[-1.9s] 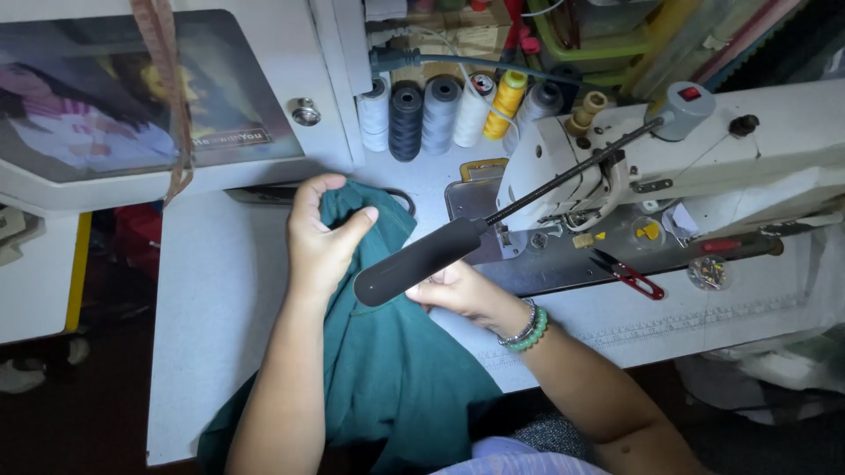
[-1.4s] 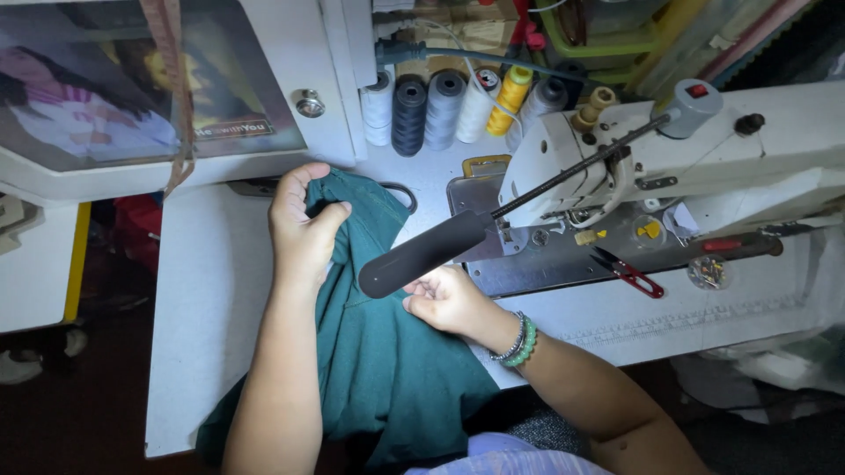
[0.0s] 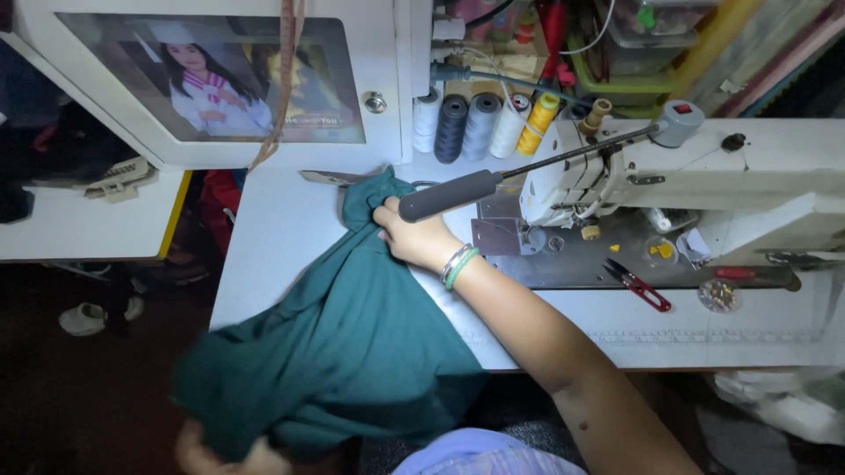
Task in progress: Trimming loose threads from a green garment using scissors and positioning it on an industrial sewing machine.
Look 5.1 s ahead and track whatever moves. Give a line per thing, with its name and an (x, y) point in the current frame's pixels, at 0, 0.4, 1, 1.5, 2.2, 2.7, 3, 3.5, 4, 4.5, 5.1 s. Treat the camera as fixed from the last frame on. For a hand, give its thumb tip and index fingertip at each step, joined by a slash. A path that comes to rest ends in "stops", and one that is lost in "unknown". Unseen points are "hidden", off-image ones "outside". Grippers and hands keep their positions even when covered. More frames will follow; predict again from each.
dark green T-shirt: (341, 343) (290, 262) (278, 266) (273, 272) (314, 270) (311, 261) (303, 256) (302, 261) (303, 260) (304, 258) (310, 256)
large scissors with pink and black handles: (346, 179) (416, 214) (474, 264) (499, 291) (580, 335) (554, 392) (541, 384) (532, 391) (532, 395) (545, 399) (546, 381)
left hand: (227, 407)/(200, 422) (263, 189)/(191, 152) (410, 297)/(405, 266) (382, 287)/(372, 293) (429, 315)/(438, 294) (442, 329)/(459, 282) (440, 328)/(460, 274) (442, 332)/(457, 273) (442, 333)/(455, 273) (440, 331)/(453, 284) (440, 332)/(454, 283)
right hand: (385, 229)/(384, 224) (412, 212)/(411, 205) (488, 316)/(493, 301) (528, 344)/(535, 329) (626, 382)/(617, 375) (573, 444)/(605, 437) (555, 430)/(591, 428) (541, 439)/(576, 439) (538, 438)/(574, 441) (555, 445)/(590, 444) (551, 423)/(589, 422)

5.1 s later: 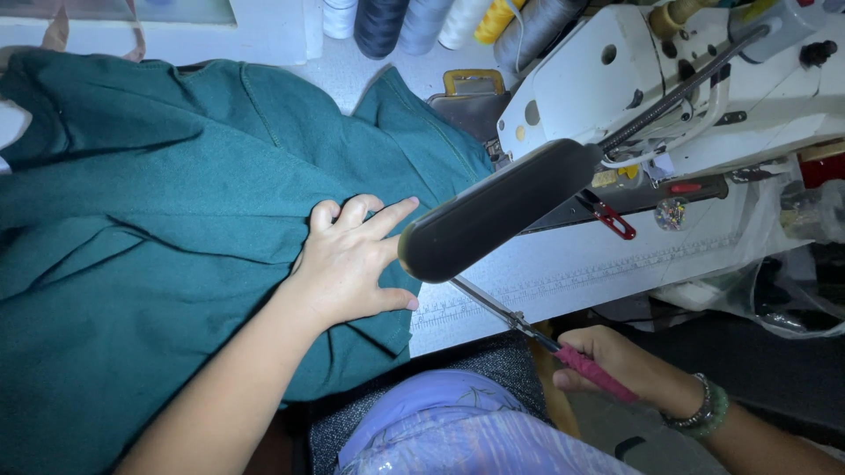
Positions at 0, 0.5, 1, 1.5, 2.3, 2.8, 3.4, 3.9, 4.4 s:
dark green T-shirt: (191, 240) (191, 239) (187, 244) (191, 266) (249, 295) (256, 299) (258, 278) (262, 262) (268, 263)
large scissors with pink and black handles: (535, 334) (535, 332) (564, 331) (586, 225) (585, 204) stops
left hand: (415, 309)/(423, 242) (416, 309)/(424, 241) (397, 241)/(395, 209) (369, 105)/(360, 103) outside (305, 114)/(306, 91) (357, 135)/(366, 107) (421, 178)/(407, 116) (419, 182)/(425, 154)
right hand: (550, 382)/(586, 372) (550, 382)/(589, 371) (564, 378)/(613, 377) (582, 263)/(593, 247) (442, 357)/(426, 329) (532, 400)/(504, 379) (414, 176)/(422, 160) (437, 159)/(445, 123) (462, 157)/(455, 147)

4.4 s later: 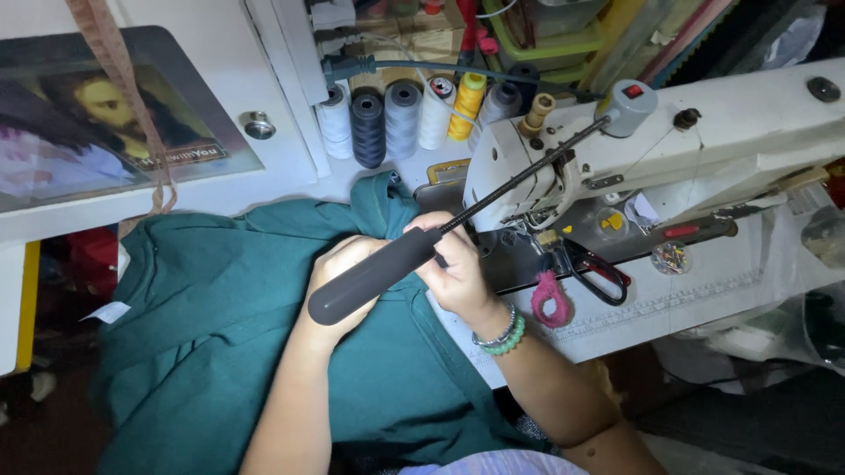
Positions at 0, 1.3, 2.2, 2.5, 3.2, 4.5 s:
dark green T-shirt: (271, 336) (319, 316) (305, 344) (299, 343) (306, 346) (370, 303)
small red thread snips: (603, 268) (604, 266) (513, 293) (467, 277) (452, 294) outside
left hand: (390, 265)/(391, 244) (417, 262)/(421, 273) (421, 262)/(423, 274) (424, 268)/(428, 277) (435, 269)/(437, 280) (427, 276)/(432, 246)
right hand: (409, 245)/(402, 238) (602, 273)/(616, 261) (515, 304)/(521, 282) (474, 287)/(476, 268) (433, 297)/(437, 275) outside

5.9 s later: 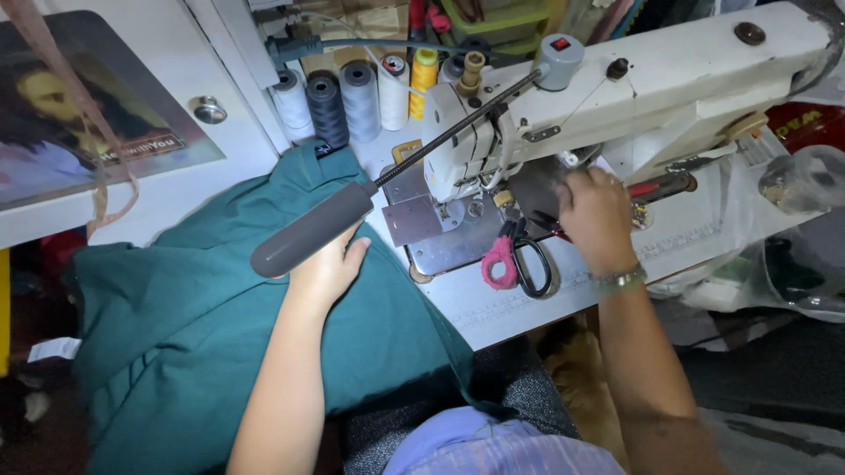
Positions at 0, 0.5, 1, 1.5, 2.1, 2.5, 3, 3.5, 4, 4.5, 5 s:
dark green T-shirt: (257, 317) (258, 318) (257, 322) (263, 326) (280, 335) (325, 344) (330, 348) (332, 345) (330, 341) (327, 337) (326, 346)
large scissors with pink and black handles: (512, 237) (512, 237) (512, 237) (512, 237) (512, 237) (512, 237) (545, 212) stops
small red thread snips: (556, 227) (588, 240) stops
left hand: (363, 239)/(362, 211) (382, 241)/(363, 204) (400, 256)/(368, 207) (415, 269)/(382, 213) (387, 200)/(394, 169) (393, 205)/(380, 171) (385, 214)/(385, 212) (388, 208)/(378, 207) (396, 186)/(385, 175) (406, 206)/(399, 197) (434, 228)/(428, 225)
right hand: (558, 190)/(566, 188) (465, 323)/(447, 307) (443, 356)/(461, 345) (505, 359)/(495, 351) (547, 391)/(529, 395) (554, 335)/(548, 343) (527, 257)/(515, 238) (452, 220)/(453, 207) (462, 236)/(455, 229) (455, 310)/(445, 282) (478, 346)/(475, 324)

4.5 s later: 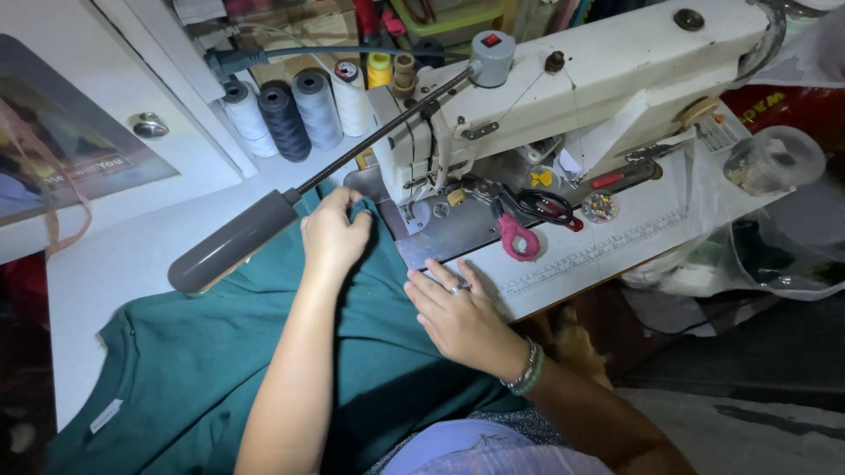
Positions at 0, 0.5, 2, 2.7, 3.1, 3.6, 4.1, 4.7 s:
left hand: (367, 213)/(361, 204) (398, 233)/(392, 230) (399, 247)/(399, 245) (399, 238)/(396, 218) (376, 232)/(378, 215) (376, 238)/(374, 218) (373, 233)/(370, 219) (365, 234)/(364, 215)
right hand: (418, 314)/(406, 286) (443, 349)/(439, 327) (429, 250)/(415, 228) (423, 246)/(417, 228) (406, 245)/(403, 232) (400, 248)/(394, 232) (402, 249)/(401, 233) (404, 254)/(396, 247)

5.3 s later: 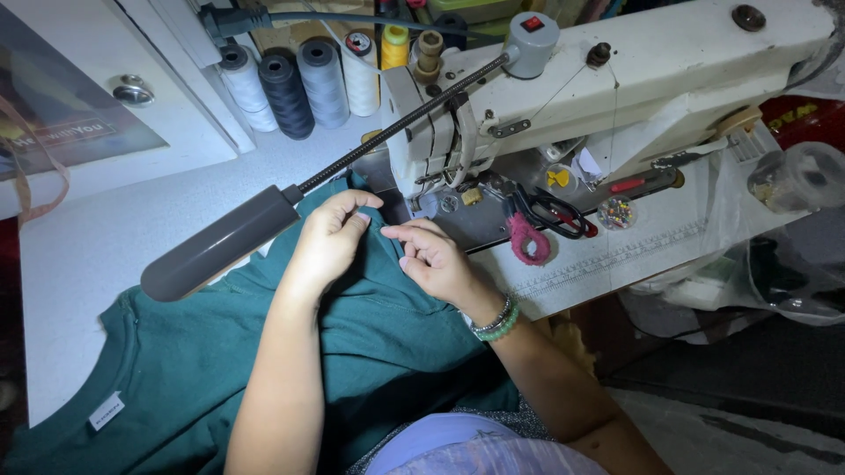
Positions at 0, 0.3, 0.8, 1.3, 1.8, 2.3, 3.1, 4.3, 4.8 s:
dark green T-shirt: (280, 343) (280, 344) (279, 345) (276, 350) (267, 354) (266, 348) stops
left hand: (363, 213)/(380, 201) (373, 226)/(370, 196) (365, 229)/(366, 197) (374, 244)/(360, 201) (353, 231)/(354, 206) (348, 223)/(335, 198) (356, 205)/(353, 188) (342, 229)/(336, 215) (339, 228)/(335, 214)
right hand: (406, 257)/(388, 231) (407, 257)/(388, 227) (387, 242)/(371, 223) (380, 256)/(371, 204) (359, 224)/(339, 197) (349, 235)/(342, 203) (360, 207)/(348, 200) (359, 215)/(350, 215) (359, 207)/(343, 212)

